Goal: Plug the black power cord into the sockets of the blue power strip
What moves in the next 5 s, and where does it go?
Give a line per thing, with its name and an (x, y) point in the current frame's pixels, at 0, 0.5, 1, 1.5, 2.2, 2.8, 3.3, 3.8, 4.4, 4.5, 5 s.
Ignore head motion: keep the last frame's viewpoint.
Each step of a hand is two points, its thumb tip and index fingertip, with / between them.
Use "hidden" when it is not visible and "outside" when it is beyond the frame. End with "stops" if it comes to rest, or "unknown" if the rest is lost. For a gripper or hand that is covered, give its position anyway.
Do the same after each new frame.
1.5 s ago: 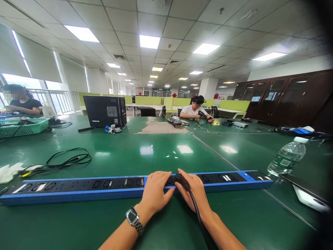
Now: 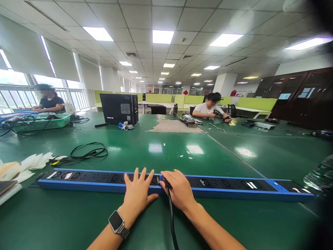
black power cord with plug: (171, 207) (213, 207) (212, 214) (225, 201) (123, 211) (140, 199) (170, 210) (170, 213) (127, 212) (128, 212) (129, 214)
left hand: (154, 193)/(154, 172) (168, 192)/(165, 173) (199, 189)/(204, 172) (204, 164)/(212, 154) (133, 181)/(138, 172) (131, 190)/(132, 172) (132, 190)/(131, 171) (169, 183)/(174, 178) (136, 178)/(136, 172) (137, 179)/(139, 173) (131, 192)/(129, 167)
right hand: (162, 182)/(158, 175) (197, 181)/(194, 174) (199, 191)/(202, 172) (196, 195)/(202, 177) (190, 192)/(196, 174) (141, 163)/(142, 155) (163, 180)/(161, 176) (171, 193)/(177, 174) (168, 190)/(178, 173) (168, 190)/(178, 173) (139, 189)/(145, 170)

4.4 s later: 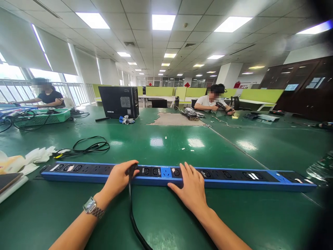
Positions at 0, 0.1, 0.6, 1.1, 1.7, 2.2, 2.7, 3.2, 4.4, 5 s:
black power cord with plug: (131, 201) (132, 202) (133, 203) (205, 190) (214, 200) (210, 197) (170, 199) (172, 200) (217, 194) (213, 199)
left hand: (138, 170)/(139, 165) (140, 171)/(141, 166) (134, 184)/(132, 159) (132, 182)/(132, 163) (149, 179)/(148, 160) (190, 166)/(195, 157) (163, 174)/(168, 166) (160, 185)/(158, 165) (159, 184)/(158, 164) (202, 173)/(206, 170)
right hand: (170, 181)/(180, 165) (171, 181)/(180, 165) (142, 181)/(147, 162) (189, 154)/(189, 147) (196, 178)/(195, 167) (197, 186)/(202, 168) (195, 184)/(202, 168) (162, 171)/(161, 164) (194, 169)/(192, 167) (197, 184)/(204, 168)

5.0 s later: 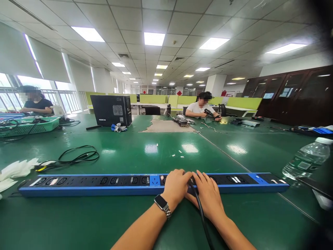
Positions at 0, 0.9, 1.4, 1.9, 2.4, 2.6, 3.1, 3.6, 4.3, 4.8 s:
black power cord with plug: (200, 206) (116, 212) (131, 202) (163, 205) (164, 209) (153, 207) (124, 214) (124, 215) (195, 194) (202, 205)
left hand: (189, 179)/(193, 176) (126, 187)/(123, 167) (123, 191)/(123, 173) (126, 192)/(122, 172) (157, 185)/(162, 173) (149, 173)/(152, 166) (126, 180)/(129, 172) (123, 187)/(130, 172) (124, 193)/(122, 172) (125, 192)/(122, 170)
right hand: (186, 190)/(193, 174) (176, 189)/(184, 171) (127, 167)/(127, 160) (153, 178)/(151, 173) (159, 187)/(162, 165) (155, 191)/(161, 168) (147, 188)/(155, 167) (116, 190)/(125, 165) (171, 161)/(172, 156) (179, 177)/(178, 173)

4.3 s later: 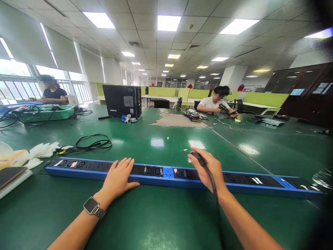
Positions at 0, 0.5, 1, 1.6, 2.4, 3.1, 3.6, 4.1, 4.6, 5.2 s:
black power cord with plug: (214, 189) (219, 200) (219, 202) (166, 201) (184, 197) (216, 203) (200, 197) (127, 203) (132, 202) (184, 200)
left hand: (137, 180)/(135, 160) (138, 180)/(135, 159) (206, 177)/(209, 169) (170, 172)/(170, 165) (164, 183)/(163, 163) (175, 181)/(172, 162) (191, 157)/(190, 151) (141, 170)/(144, 161) (134, 175)/(137, 162) (141, 179)/(137, 161)
right hand: (189, 154)/(189, 149) (194, 170)/(193, 167) (200, 182)/(205, 168) (197, 182)/(205, 168) (175, 162)/(176, 154) (199, 176)/(199, 167) (198, 184)/(207, 168) (197, 183)/(208, 169) (135, 172)/(135, 161) (171, 170)/(170, 164)

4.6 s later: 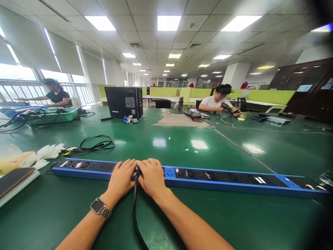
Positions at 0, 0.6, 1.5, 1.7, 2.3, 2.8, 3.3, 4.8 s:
black power cord with plug: (134, 203) (185, 201) (174, 206) (163, 197) (136, 202) (139, 203) (137, 205) (225, 206)
left hand: (136, 176)/(139, 163) (143, 180)/(139, 162) (173, 173)/(178, 168) (164, 159)/(164, 151) (142, 169)/(145, 162) (140, 169)/(141, 160) (144, 175)/(145, 161) (158, 180)/(155, 161)
right hand: (138, 173)/(137, 162) (172, 171)/(171, 165) (173, 181)/(178, 164) (170, 182)/(178, 164) (169, 181)/(178, 164) (168, 180)/(176, 165) (162, 182)/(170, 166) (205, 177)/(211, 164)

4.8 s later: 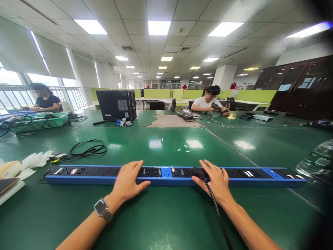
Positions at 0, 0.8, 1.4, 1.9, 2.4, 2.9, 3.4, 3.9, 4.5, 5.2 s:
black power cord with plug: (214, 201) (181, 193) (134, 203) (135, 204) (167, 193) (182, 200) (175, 203) (132, 203) (137, 208) (211, 195)
left hand: (150, 181)/(146, 163) (176, 151)/(175, 143) (139, 170)/(142, 162) (138, 180)/(134, 157) (137, 181)/(136, 165) (137, 180)/(135, 165) (166, 178)/(169, 165) (137, 167)/(138, 159) (139, 171)/(142, 164) (139, 181)/(136, 164)
right hand: (195, 175)/(200, 162) (198, 181)/(205, 167) (197, 182)/(205, 167) (180, 182)/(186, 162) (157, 159)/(157, 152) (167, 169)/(166, 165) (170, 180)/(178, 162) (166, 180)/(177, 162) (160, 181)/(169, 162) (187, 158)/(188, 153)

